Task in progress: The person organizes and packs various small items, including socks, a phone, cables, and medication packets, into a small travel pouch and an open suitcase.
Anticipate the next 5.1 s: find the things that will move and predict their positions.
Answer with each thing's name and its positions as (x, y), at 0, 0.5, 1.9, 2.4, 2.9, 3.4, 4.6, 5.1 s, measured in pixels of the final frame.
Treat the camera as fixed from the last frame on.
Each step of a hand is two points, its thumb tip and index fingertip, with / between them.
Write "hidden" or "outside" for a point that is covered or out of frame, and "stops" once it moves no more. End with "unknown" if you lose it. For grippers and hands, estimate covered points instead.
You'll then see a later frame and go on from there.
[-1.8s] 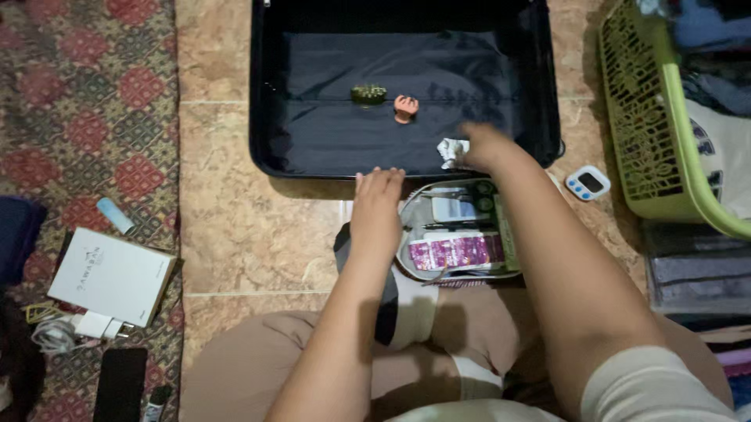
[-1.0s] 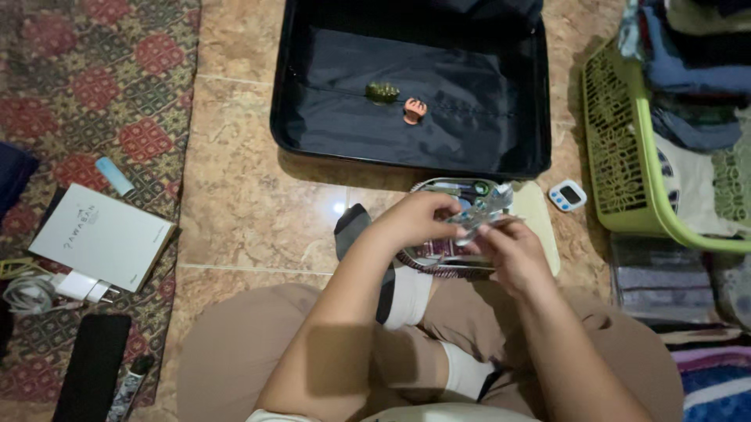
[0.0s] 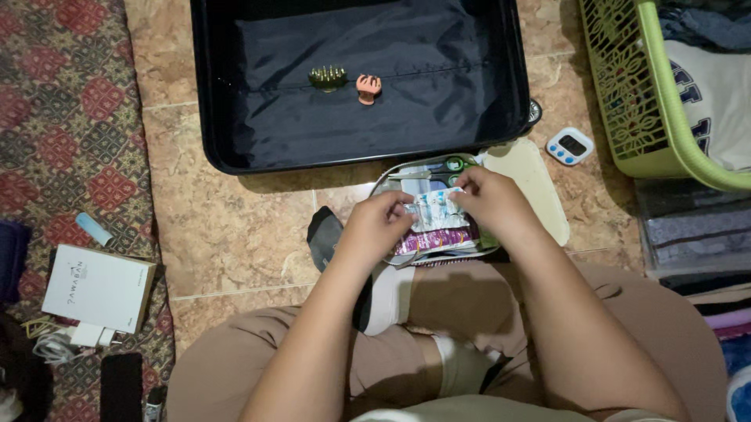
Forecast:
silver and blue pill blister pack: (437, 211) (449, 233) stops
olive green hair claw clip: (329, 77) (329, 77) (329, 77) (323, 111) (439, 184) (395, 209) (390, 190) (388, 194)
left hand: (414, 219)/(411, 203) (427, 243)/(428, 227) (316, 173)/(316, 173) (314, 172)/(315, 168) (359, 199)/(354, 195) (376, 218)/(371, 215) (386, 206)/(374, 211) (379, 205)/(369, 194)
right hand: (455, 195)/(463, 191) (475, 220)/(477, 215) (347, 115)/(347, 71) (333, 116)/(320, 97) (449, 191)/(448, 171) (400, 196)/(402, 173) (396, 211)/(393, 182) (386, 216)/(379, 192)

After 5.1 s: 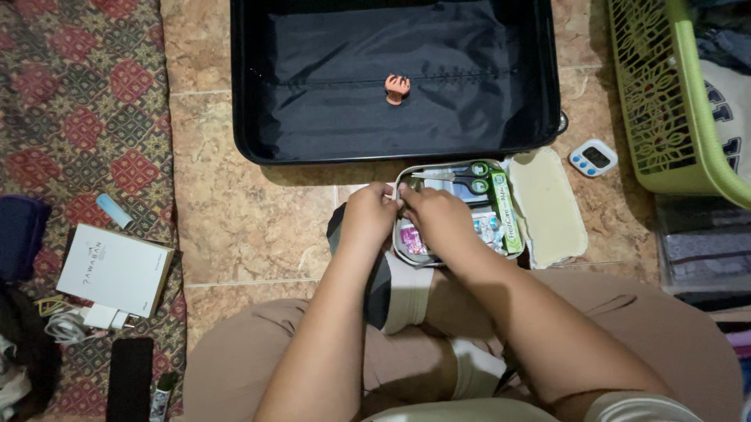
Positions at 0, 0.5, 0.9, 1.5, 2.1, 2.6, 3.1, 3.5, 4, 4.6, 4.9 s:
orange hair claw clip: (397, 89) (397, 89) (397, 89) (387, 95) (444, 132) (484, 197) (452, 204) (462, 203) (489, 203) stops
striped zip travel pouch: (458, 212) (453, 213) (447, 211) (435, 218) (435, 218) (463, 215) (467, 213) (468, 213) (467, 212) (467, 184) (469, 182)
left hand: (400, 201)/(390, 190) (409, 202)/(396, 194) (412, 194)/(396, 191) (374, 177)/(370, 170) (378, 173)/(372, 165) (411, 191)/(399, 180) (410, 201)/(399, 188) (418, 198)/(404, 189) (408, 192)/(431, 194) (426, 189)/(417, 158) (444, 218)/(418, 182)
right hand: (407, 212)/(402, 188) (445, 182)/(451, 176) (447, 175)/(455, 172) (394, 116)/(389, 79) (464, 142)/(464, 145) (489, 198)/(489, 183) (440, 214)/(442, 206) (435, 217)/(436, 206) (520, 197)/(494, 213) (513, 169)/(510, 175) (470, 202)/(473, 167)

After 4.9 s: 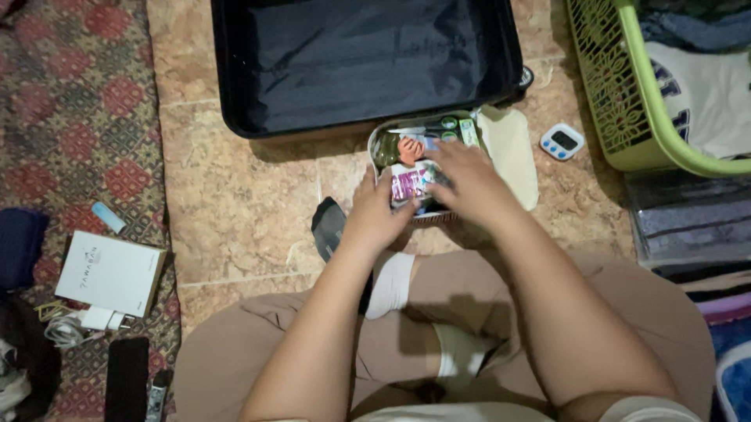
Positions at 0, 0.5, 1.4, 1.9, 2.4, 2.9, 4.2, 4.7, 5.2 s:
orange hair claw clip: (410, 149) (410, 149) (401, 162) (407, 166) (386, 175) (381, 168) stops
striped zip travel pouch: (429, 166) (429, 168) (425, 168) (426, 167) (424, 168) (423, 168) (436, 162) (440, 134) (440, 134)
left hand: (412, 206)/(385, 172) (414, 219)/(393, 178) (415, 216)/(395, 183) (404, 209)/(385, 180) (399, 210)/(377, 176) (416, 211)/(409, 175) (415, 220)/(414, 212) (304, 248)/(300, 243) (224, 323)/(216, 304)
right hand: (433, 186)/(433, 152) (422, 214)/(422, 178) (410, 174)/(413, 151) (413, 176)/(421, 164) (395, 183)/(393, 176) (459, 196)/(455, 176) (433, 195)/(440, 160) (380, 299)/(361, 275) (277, 347)/(250, 303)

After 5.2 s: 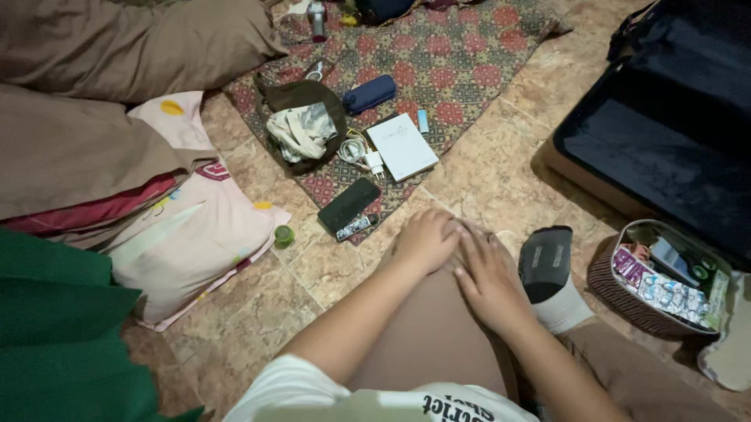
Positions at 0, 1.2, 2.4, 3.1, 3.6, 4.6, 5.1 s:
striped zip travel pouch: (663, 281) (663, 281) (663, 281) (663, 281) (648, 306) (654, 315) (654, 315)
folded cream and grey cloth bag: (300, 131) (300, 131) (511, 217) outside (716, 311) (679, 313) (690, 310)
left hand: (458, 228)/(452, 216) (425, 176)/(419, 161) (492, 244)/(495, 233) (695, 348)/(722, 340) (629, 303)/(643, 270) (599, 337)/(599, 337) (646, 357)/(674, 311)
right hand: (461, 274)/(475, 235) (457, 222)/(464, 214) (496, 227)/(483, 216) (728, 345)/(719, 320) (700, 337)/(740, 350) (642, 348)/(654, 357) (673, 345)/(664, 345)

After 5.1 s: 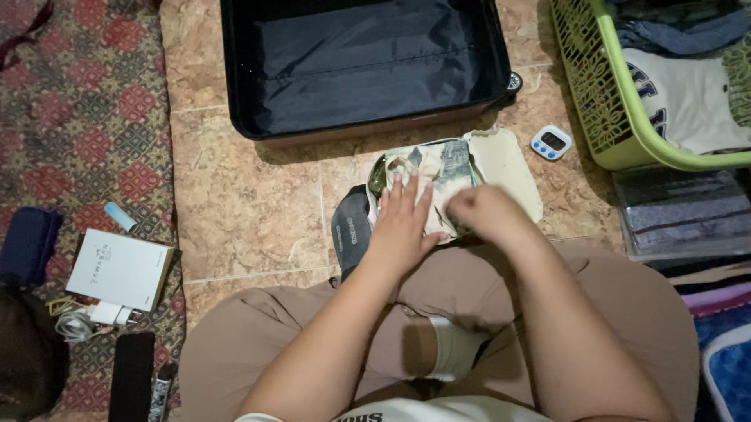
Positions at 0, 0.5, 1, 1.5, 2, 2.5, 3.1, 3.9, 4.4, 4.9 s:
striped zip travel pouch: (422, 193) (422, 193) (430, 194) (433, 193) (440, 183) (434, 191) (438, 186) (445, 193) (450, 198) (469, 192)
left hand: (444, 237)/(429, 182) (440, 229)/(420, 180) (383, 193)/(369, 170) (407, 190)/(379, 164) (398, 193)/(377, 180) (381, 185)/(401, 178) (413, 198)/(393, 190) (398, 185)/(390, 188) (422, 204)/(400, 192) (386, 201)/(390, 207)
right hand: (455, 200)/(455, 200) (420, 185)/(423, 157) (410, 188)/(425, 151) (493, 152)/(493, 138) (533, 202)/(537, 203) (446, 189)/(457, 166) (442, 190)/(440, 191) (472, 127)/(486, 122) (462, 121)/(468, 119) (423, 161)/(418, 142)

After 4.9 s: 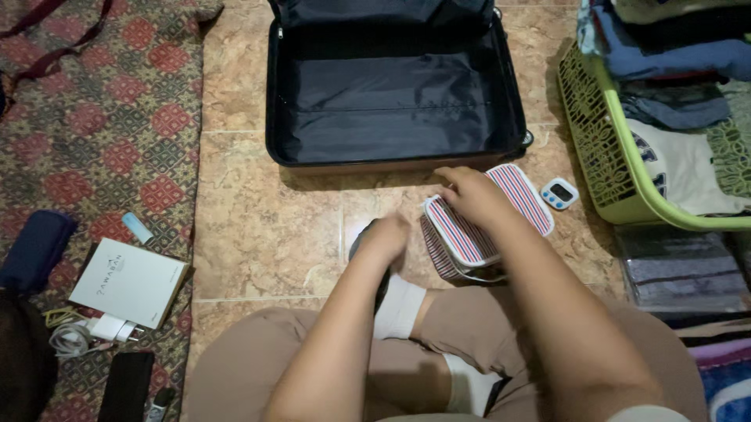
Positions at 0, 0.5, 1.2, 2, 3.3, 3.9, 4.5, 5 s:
striped zip travel pouch: (485, 223) (487, 215) (480, 197) (471, 181) (461, 182) (436, 186) (429, 192) (438, 198)
left hand: (403, 228)/(405, 235) (417, 208)/(423, 195) (419, 226)/(422, 221) (414, 220)/(411, 221) (411, 215)/(413, 209) (484, 239)/(489, 225) (465, 237)/(469, 232) (480, 249)/(477, 248)
right hand: (444, 192)/(439, 175) (444, 278)/(436, 216) (431, 235)/(440, 186) (422, 227)/(423, 218) (448, 221)/(446, 218) (491, 218)/(489, 218) (502, 191)/(501, 187) (502, 174)/(499, 166)

